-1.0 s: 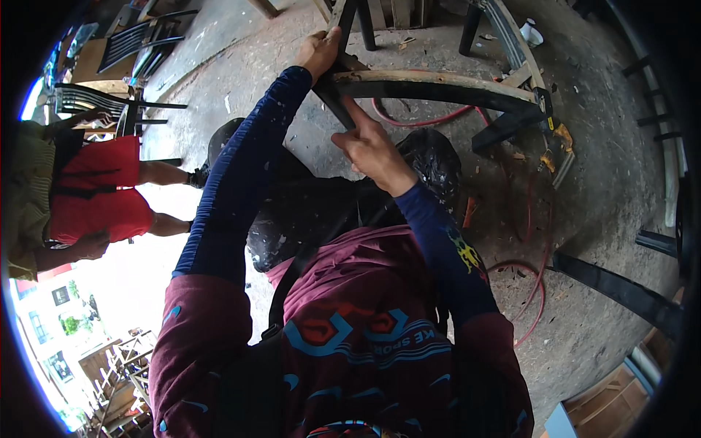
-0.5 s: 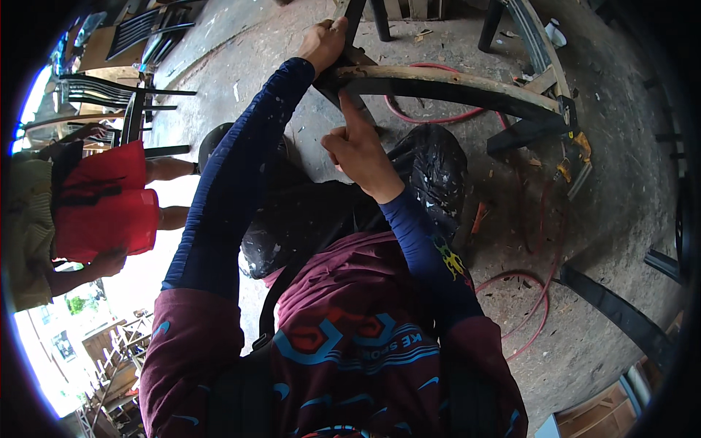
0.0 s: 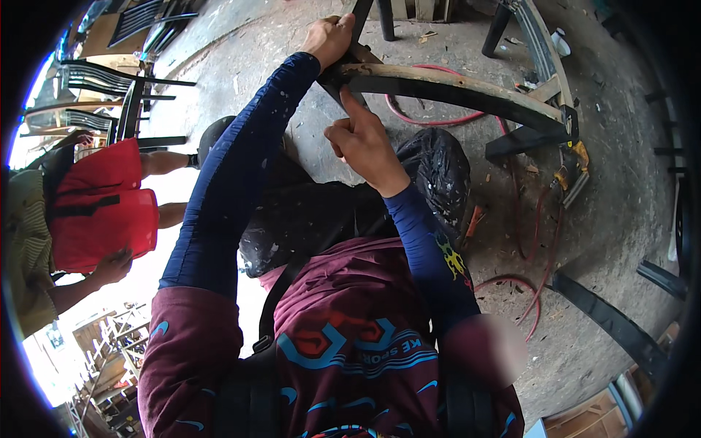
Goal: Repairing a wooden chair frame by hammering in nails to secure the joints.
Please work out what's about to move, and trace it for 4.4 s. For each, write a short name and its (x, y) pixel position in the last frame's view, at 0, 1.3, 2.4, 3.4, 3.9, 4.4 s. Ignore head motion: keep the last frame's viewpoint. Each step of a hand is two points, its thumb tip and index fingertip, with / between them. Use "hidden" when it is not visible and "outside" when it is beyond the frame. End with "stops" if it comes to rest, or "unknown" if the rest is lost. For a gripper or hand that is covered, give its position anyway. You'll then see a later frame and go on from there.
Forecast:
black wooden chair frame: (460, 88) (454, 84) (593, 4) (535, 86) (528, 105) (527, 112)
orange-handled hammer: (473, 223) (473, 223) (473, 223) (473, 223) (473, 223) (494, 219)
left hand: (350, 15)/(346, 23) (354, 13)/(349, 23) (298, 20)/(309, 13) (334, 95)/(356, 51) (332, 100)/(357, 51) (338, 99)/(354, 54)
right hand: (329, 134)/(345, 89) (338, 146)/(354, 99) (419, 62)/(488, 16) (415, 192)/(415, 186) (458, 228)/(477, 224) (477, 234)/(490, 231)

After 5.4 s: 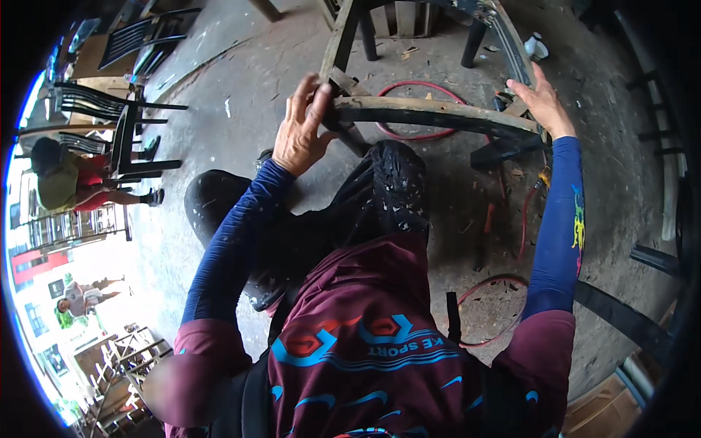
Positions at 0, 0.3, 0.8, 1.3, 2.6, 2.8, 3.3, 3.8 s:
black wooden chair frame: (440, 113) (435, 111) (441, 112) (438, 110) (442, 111) (441, 108) (443, 104) (470, 107)
left hand: (336, 137)/(328, 82) (361, 128)/(347, 100) (353, 116)/(347, 106) (352, 114)/(348, 108) (355, 123)/(340, 97) (350, 125)/(327, 86) (347, 97)/(322, 90) (329, 96)/(316, 93)
right hand: (510, 82)/(527, 61) (516, 84)/(530, 61) (519, 83)/(535, 63) (531, 75)/(539, 70) (355, 82)/(368, 86) (356, 81)/(369, 85) (354, 81)/(366, 85) (343, 84)/(357, 90)

